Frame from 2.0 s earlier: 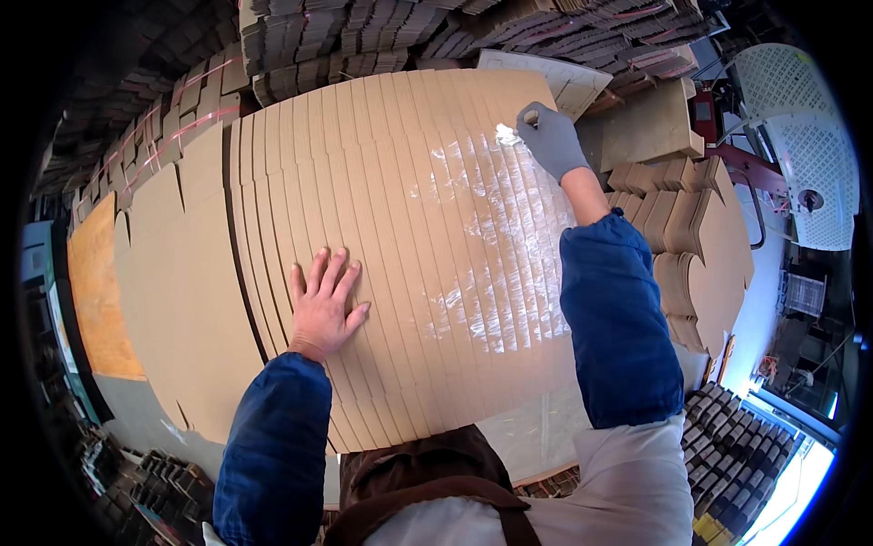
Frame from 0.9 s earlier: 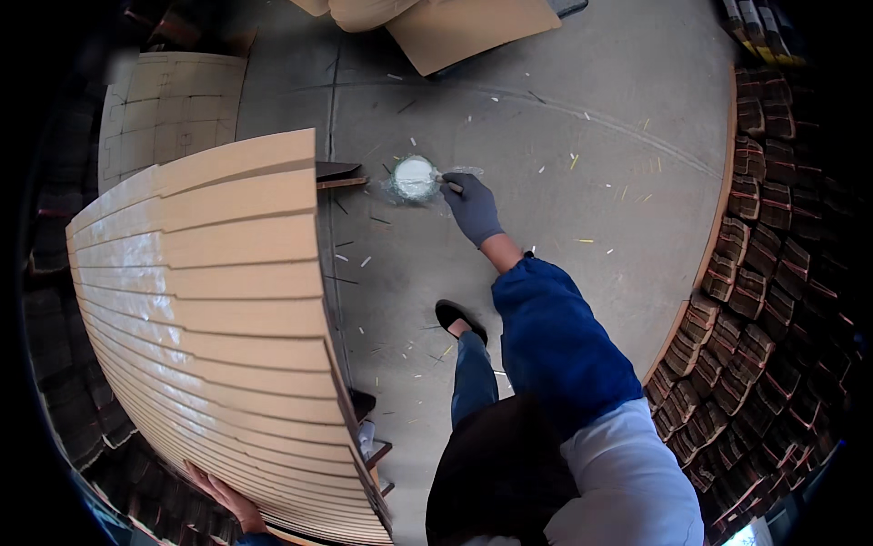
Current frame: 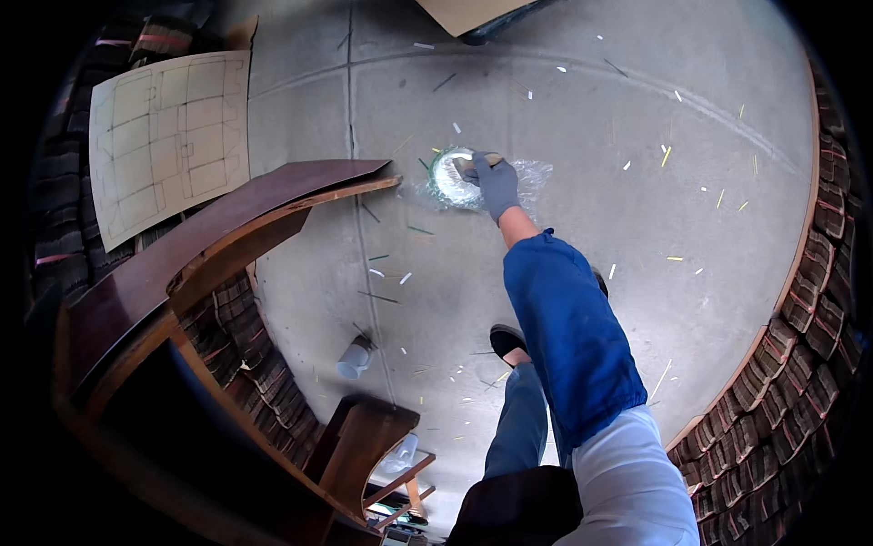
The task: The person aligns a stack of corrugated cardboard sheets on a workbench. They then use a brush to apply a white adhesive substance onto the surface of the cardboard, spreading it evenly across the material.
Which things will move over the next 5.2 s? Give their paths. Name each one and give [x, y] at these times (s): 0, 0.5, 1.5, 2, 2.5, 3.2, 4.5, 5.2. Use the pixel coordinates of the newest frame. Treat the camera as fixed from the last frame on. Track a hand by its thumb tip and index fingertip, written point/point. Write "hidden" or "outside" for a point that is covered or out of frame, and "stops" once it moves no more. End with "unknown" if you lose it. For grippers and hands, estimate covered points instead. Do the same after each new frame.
wooden-handled glue brush: [472, 165] [465, 192] hidden [159, 487] [125, 479] [112, 430] [64, 352] [57, 318]
right hand: [475, 157]/[473, 155] [494, 183]/[484, 182] unknown

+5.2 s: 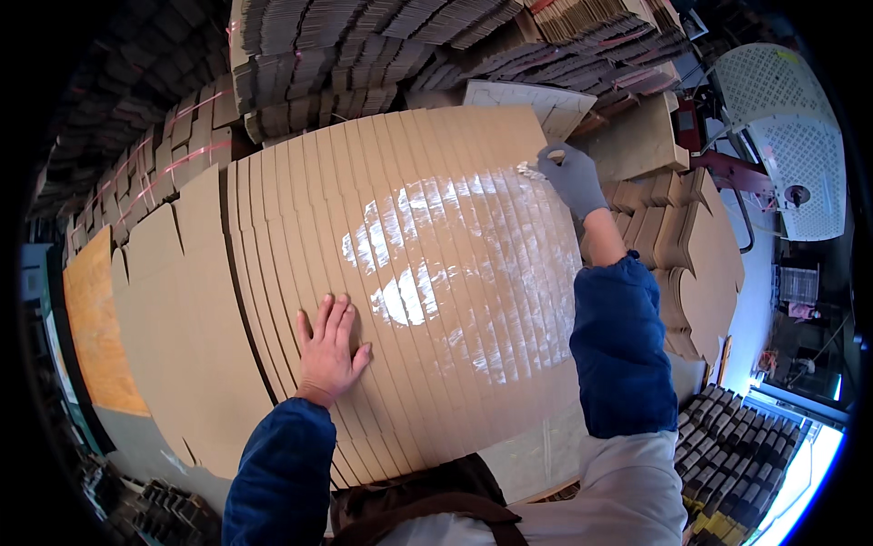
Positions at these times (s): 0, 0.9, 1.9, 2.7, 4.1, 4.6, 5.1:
wooden-handled glue brush: [543, 164] [478, 174] [398, 331] [507, 268] [477, 342] [440, 411] [505, 398]
left hand: [367, 349]/[349, 309] [367, 345]/[352, 305] [370, 336]/[357, 299] [371, 337]/[358, 298] [359, 323]/[353, 290] [357, 319]/[352, 287] unknown
right hand: [549, 160]/[551, 157] [473, 177]/[477, 175] [401, 342]/[400, 330] [493, 283]/[494, 277] [464, 368]/[463, 357] [458, 419]/[454, 405] [485, 420]/[484, 410]

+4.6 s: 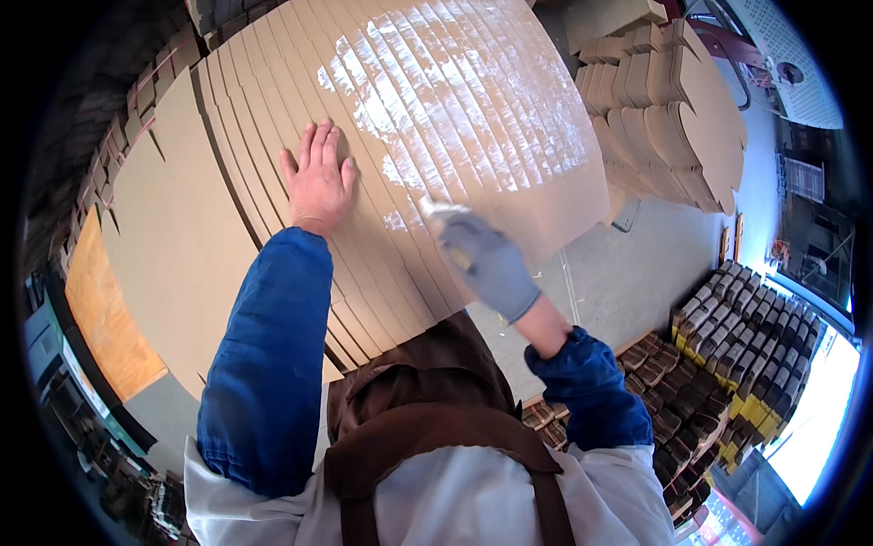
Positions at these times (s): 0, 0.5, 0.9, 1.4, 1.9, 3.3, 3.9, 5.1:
wooden-handled glue brush: [447, 227] [517, 203] [492, 224] [565, 183] [554, 172] [462, 44] [459, 6] [518, 0]
right hand: [470, 233]/[461, 215] [501, 234]/[497, 221] [501, 240]/[496, 229] [551, 203]/[550, 193] [541, 189]/[538, 180] [456, 52]/[461, 53] [449, 8]/[453, 10] outside/[508, 1]

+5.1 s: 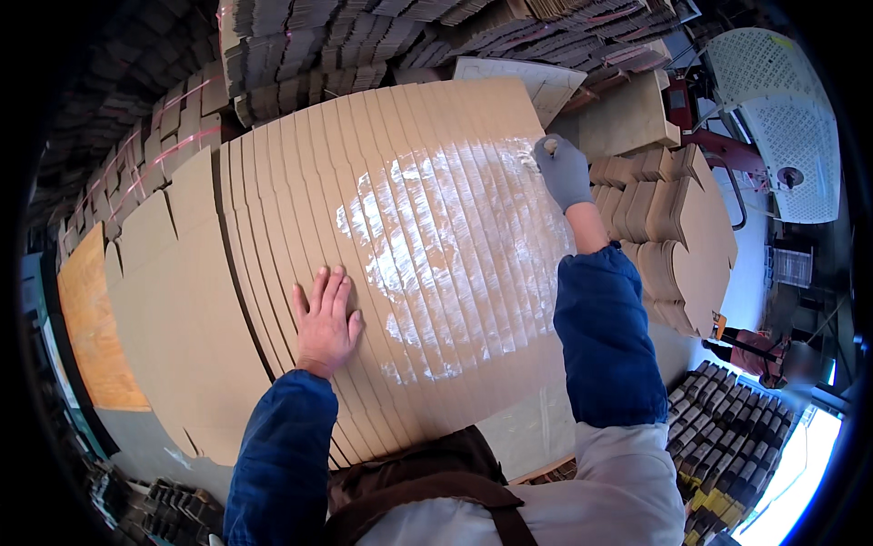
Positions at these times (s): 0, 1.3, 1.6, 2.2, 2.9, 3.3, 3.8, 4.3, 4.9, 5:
wooden-handled glue brush: [542, 150] [531, 237] [535, 267] [537, 290] [517, 320] [498, 311] [458, 369] [490, 353] [463, 362] [416, 381]
right hand: [528, 146]/[532, 148] [532, 237]/[533, 232] [528, 276]/[528, 270] [528, 295]/[528, 290] [505, 337]/[506, 326] [485, 337]/[482, 327] [475, 369]/[474, 363] [485, 363]/[488, 357] [454, 381]/[451, 374] [433, 393]/[429, 385]

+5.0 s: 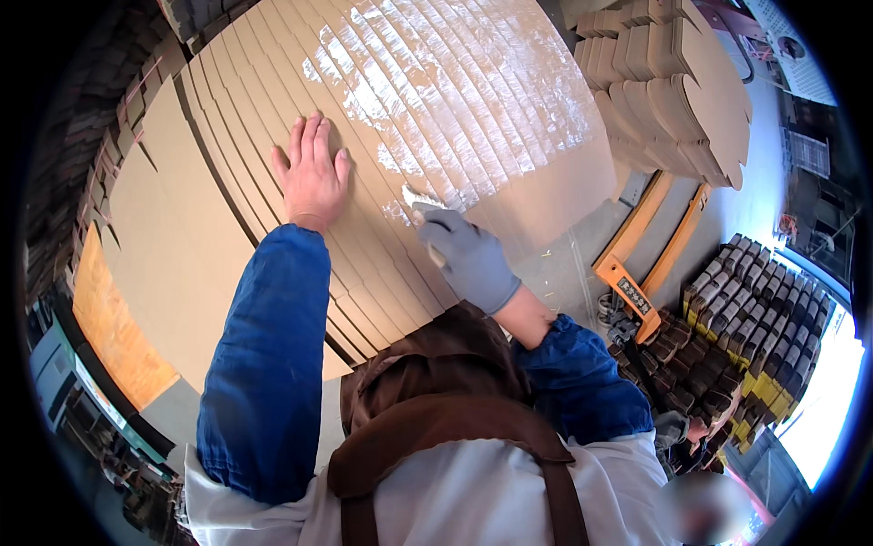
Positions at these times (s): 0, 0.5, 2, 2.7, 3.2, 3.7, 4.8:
wooden-handled glue brush: [426, 218] [474, 165] [377, 99] [425, 27] [424, 0] outside outside
right hand: [449, 230]/[441, 218] [469, 205]/[463, 187] [396, 99]/[387, 91] [412, 41]/[418, 39] [409, 6]/[413, 9] outside outside

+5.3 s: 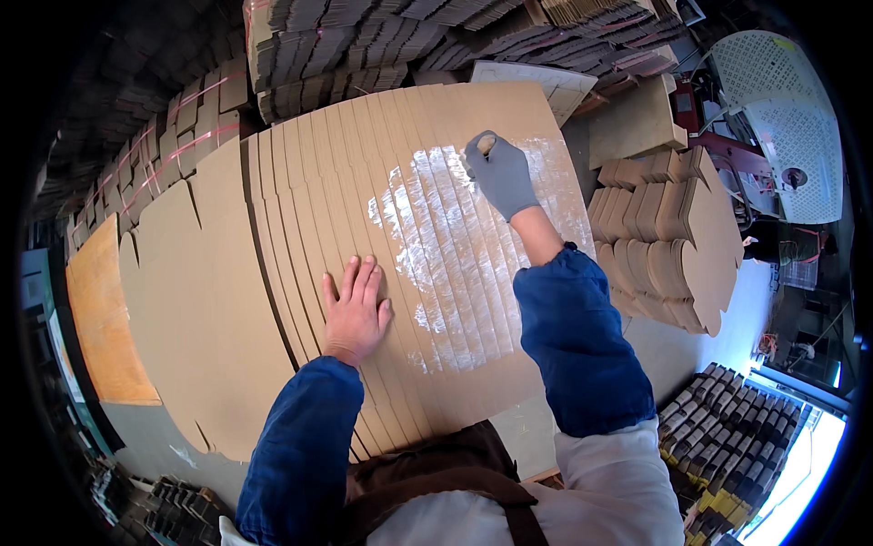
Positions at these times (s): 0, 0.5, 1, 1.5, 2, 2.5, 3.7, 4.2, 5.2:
wooden-handled glue brush: [477, 150] [491, 131] [510, 138] [505, 158] [538, 154] [552, 159] [564, 161] [590, 171] [599, 210]
right hand: [486, 140]/[491, 147] [481, 125]/[486, 133] [519, 118]/[522, 128] [512, 172]/[508, 161] [546, 158]/[548, 150] [548, 168]/[549, 164] [572, 157]/[572, 156] [589, 170]/[586, 169] [598, 212]/[598, 209]

